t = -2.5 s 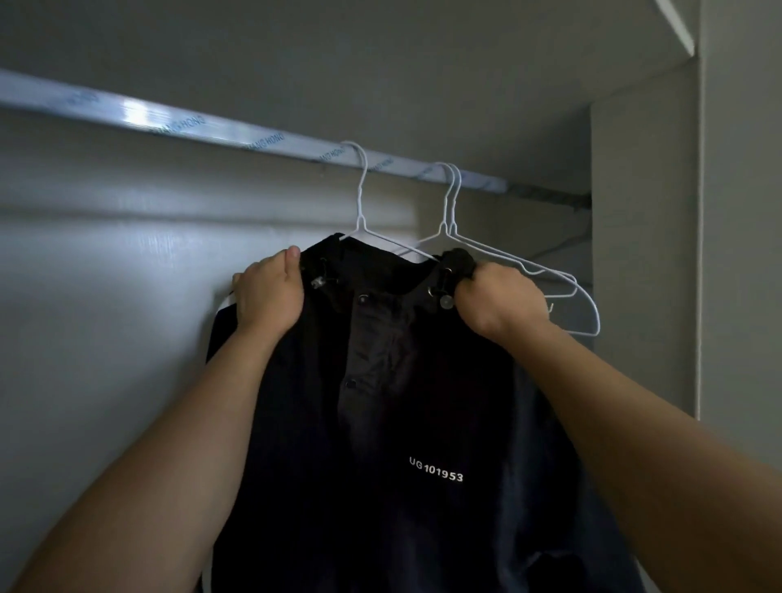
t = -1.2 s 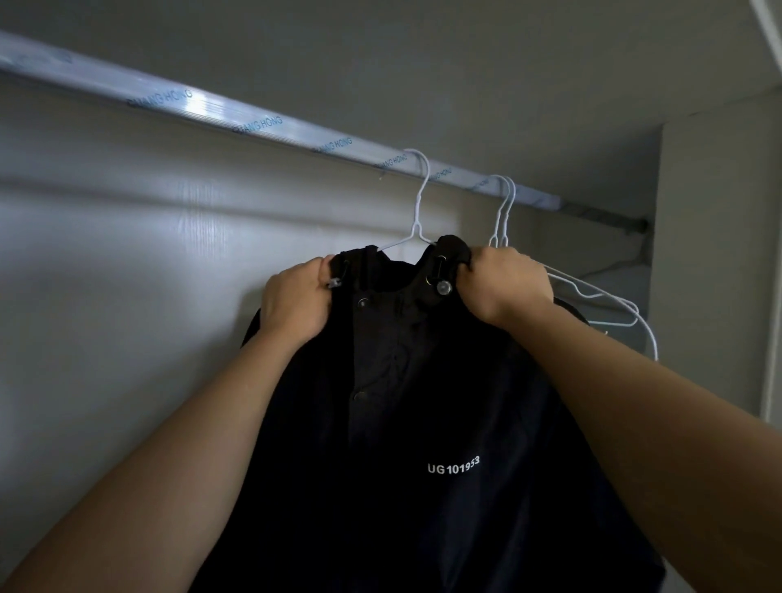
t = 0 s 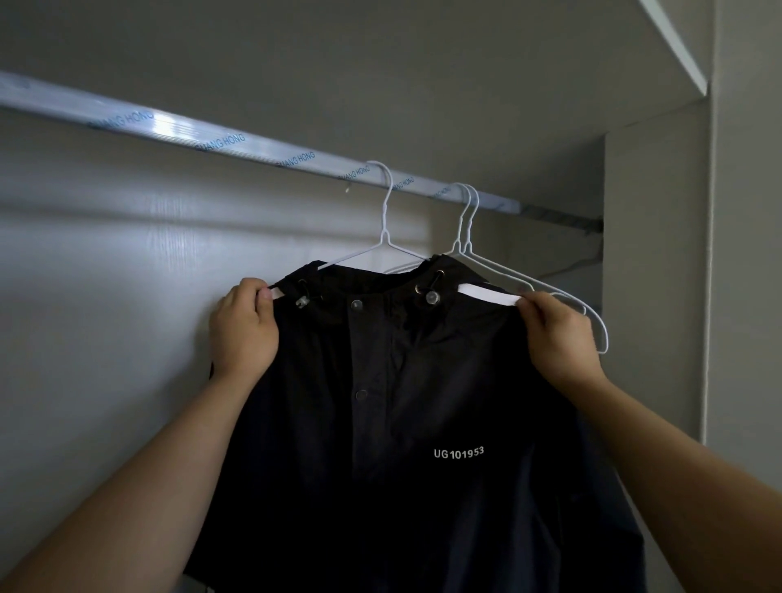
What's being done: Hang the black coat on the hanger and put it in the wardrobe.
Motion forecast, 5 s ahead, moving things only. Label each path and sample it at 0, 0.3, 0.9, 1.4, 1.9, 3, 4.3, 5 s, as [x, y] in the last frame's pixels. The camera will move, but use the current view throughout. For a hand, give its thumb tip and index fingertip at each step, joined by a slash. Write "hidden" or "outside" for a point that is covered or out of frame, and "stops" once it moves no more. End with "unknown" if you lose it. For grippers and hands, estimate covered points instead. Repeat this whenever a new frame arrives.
black coat: [409, 434] [405, 434] [412, 429] [414, 423] [410, 423] [381, 420] [346, 409] [383, 416]
left hand: [258, 296]/[265, 300] [253, 291]/[261, 298] [466, 289]/[420, 284] [438, 242]/[433, 252] [424, 246]/[412, 253] [446, 266]/[422, 252] [220, 305]/[228, 309] [288, 231]/[292, 276]
right hand: [522, 301]/[514, 309] [517, 303]/[506, 308] [519, 302]/[511, 324] [513, 312]/[520, 338] [526, 303]/[526, 327] [457, 293]/[462, 271] [300, 233]/[315, 247] [407, 220]/[413, 223]

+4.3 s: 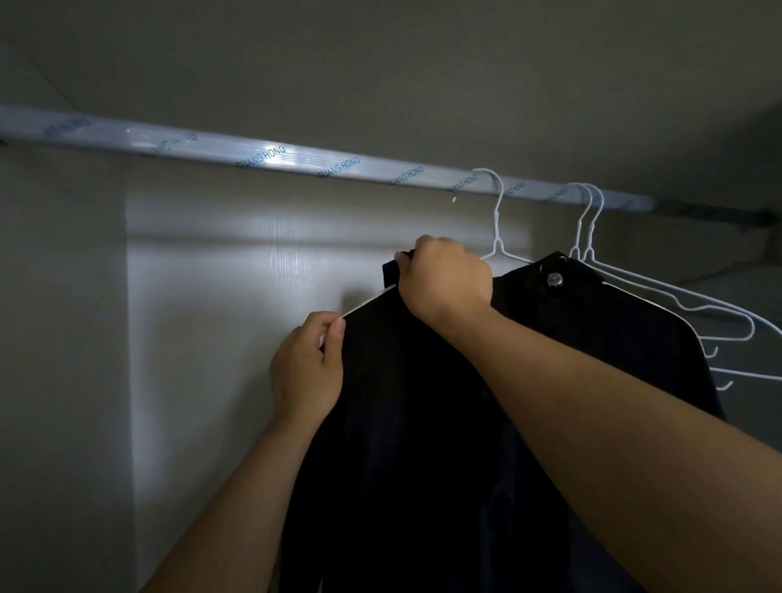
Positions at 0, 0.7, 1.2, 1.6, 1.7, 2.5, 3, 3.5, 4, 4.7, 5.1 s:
black coat: [458, 434] [497, 444] [511, 426] [504, 418] [502, 418] [489, 408] [505, 420] [498, 427] [497, 451] [501, 458] [510, 459]
left hand: [334, 322]/[339, 324] [394, 247]/[396, 291] [434, 310]/[430, 323] [408, 314]/[416, 325] [405, 312]/[411, 325] [387, 264]/[384, 266] [382, 265]/[388, 262] [344, 271]/[343, 275] [338, 305]/[339, 337] [354, 305]/[360, 320] [348, 300]/[352, 325]
right hand: [407, 249]/[421, 262] [524, 228]/[529, 232] [555, 287]/[569, 319] [561, 297]/[561, 306] [559, 281]/[558, 287] [585, 244]/[592, 243] [583, 247]/[595, 236] [575, 232]/[580, 256] [620, 274]/[628, 308] [643, 282]/[638, 313] [640, 291]/[650, 323]

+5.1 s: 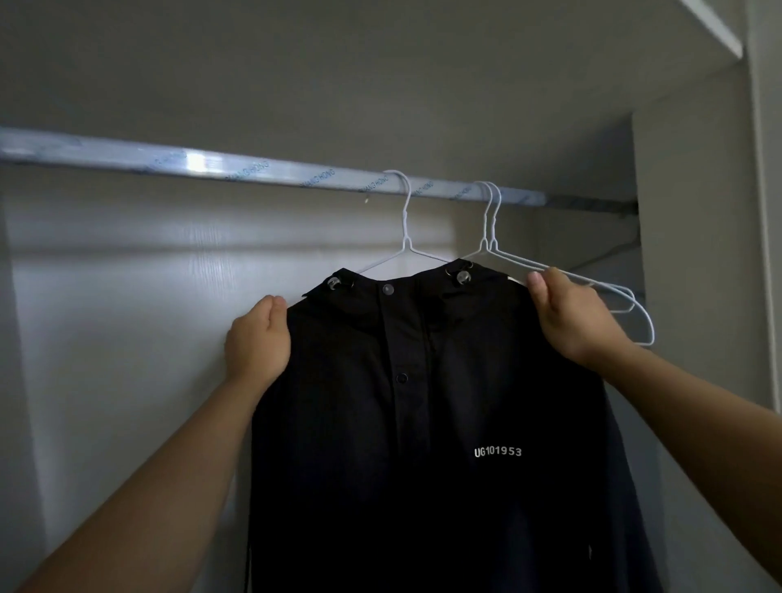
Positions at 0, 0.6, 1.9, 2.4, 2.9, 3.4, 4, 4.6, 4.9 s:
black coat: [434, 434] [447, 460] outside outside outside outside outside [360, 550] [360, 550]
white wire hanger: [407, 252] [370, 228] outside outside outside outside outside outside hidden
left hand: [273, 302]/[280, 326] [390, 223]/[379, 227] outside [84, 475]/[39, 470] [11, 394]/outside outside outside [328, 531]/[313, 570] [501, 465]/[499, 505]
right hand: [529, 275]/[539, 302] [473, 304]/[483, 333] [198, 436]/[195, 430] [119, 395]/[97, 395] [169, 304]/[134, 344] [69, 414]/[96, 395] [1, 454]/[21, 415] [365, 451]/[350, 464] [533, 434]/[515, 448]

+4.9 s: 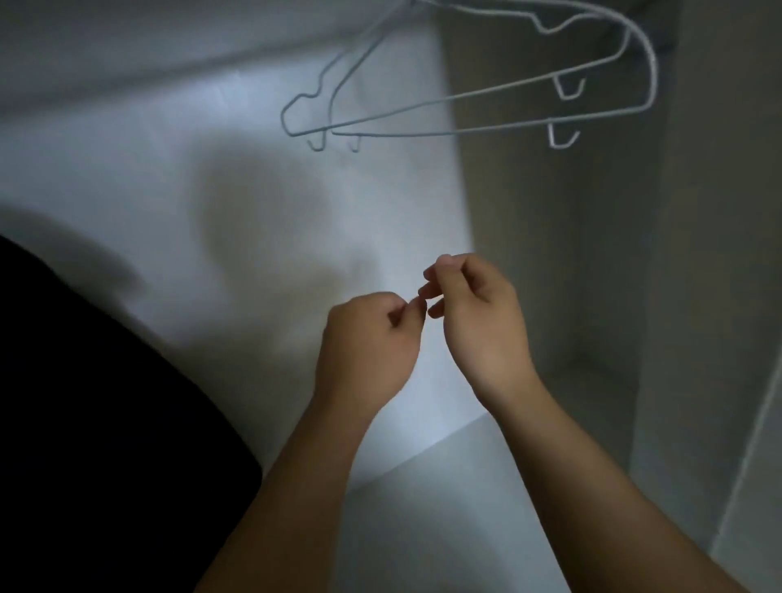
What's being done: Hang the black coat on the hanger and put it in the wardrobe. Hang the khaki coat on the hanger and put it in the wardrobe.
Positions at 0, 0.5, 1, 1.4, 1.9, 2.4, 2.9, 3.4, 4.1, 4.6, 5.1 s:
white notched wire hanger: [434, 67] [434, 67] [387, 41] [393, 62] [393, 62] [398, 63] [343, 5] outside outside hidden hidden
white rounded wire hanger: [477, 86] [477, 86] [426, 26] [420, 81] [436, 80] [459, 64] [416, 79] [448, 62] [448, 62] [448, 62] hidden
left hand: [413, 298]/[408, 338] [466, 148]/[465, 157] [436, 105]/[432, 98] [419, 122]/[426, 136] [433, 78]/[441, 135] [377, 114]/[389, 109] [328, 85]/[335, 63] [356, 84]/[365, 59] [617, 383]/[627, 347] unknown
right hand: [448, 260]/[424, 278] [648, 56]/[709, 11] [613, 29]/[572, 25] [590, 83]/[598, 56] [561, 44]/[553, 80] outside/[648, 8] [646, 39]/[634, 13] outside/[574, 72] unknown

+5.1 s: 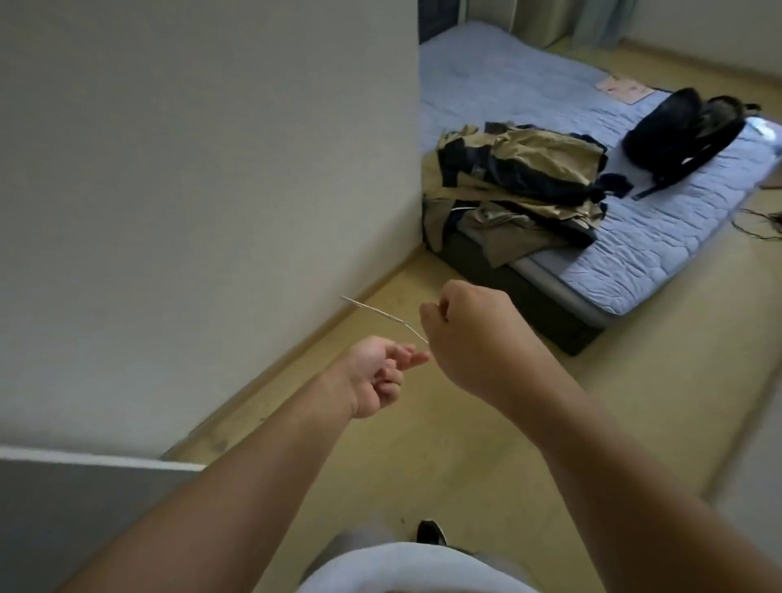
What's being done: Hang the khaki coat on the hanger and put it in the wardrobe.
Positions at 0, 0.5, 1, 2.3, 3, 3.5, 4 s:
white notched wire hanger: [409, 328] [519, 213] [543, 116] [515, 127] [501, 137] [528, 87] outside
khaki and black coat: [519, 177] [519, 177] [519, 177] [522, 180] [515, 208] [533, 140] [575, 95]
left hand: [399, 362]/[404, 355] [483, 196]/[486, 204] [522, 120]/[530, 129] [463, 147]/[458, 152] [440, 170]/[436, 177] [509, 86]/[510, 80] outside
right hand: [427, 301]/[435, 324] [558, 182]/[561, 196] [579, 97]/[579, 108] [512, 134]/[512, 140] [497, 142]/[492, 155] [512, 102]/[524, 98] outside

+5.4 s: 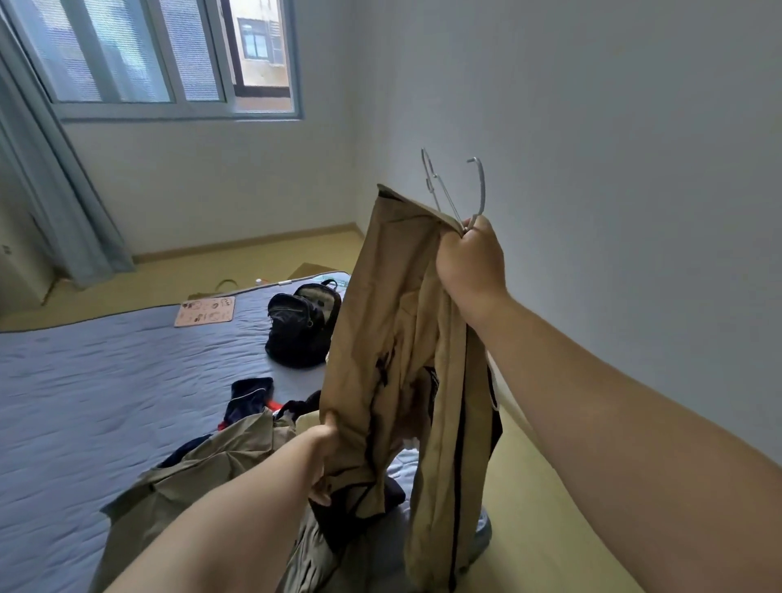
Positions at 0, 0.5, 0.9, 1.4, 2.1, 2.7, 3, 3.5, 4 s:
white notched wire hanger: [457, 220] [505, 238] [544, 263] [513, 280] [452, 293] [395, 341] [340, 388] [346, 427] [343, 416]
khaki and black coat: [409, 379] [431, 402] [433, 376] [407, 388] [356, 418] [309, 440] [296, 446] [302, 457] [305, 463]
left hand: [336, 415]/[317, 466] [362, 436]/[366, 456] [303, 275]/[312, 282] [316, 294]/[344, 252] [238, 336]/[254, 316] [231, 342]/[223, 356] [233, 383]/[226, 376] [294, 366]/[293, 355] [325, 354]/[324, 351]
right hand: [455, 238]/[459, 223] [503, 263]/[506, 249] [536, 274]/[535, 284] [506, 282]/[506, 295] [442, 294]/[446, 297] [397, 330]/[397, 346] [345, 363]/[349, 388] [350, 387]/[358, 364] [351, 365]/[349, 363]

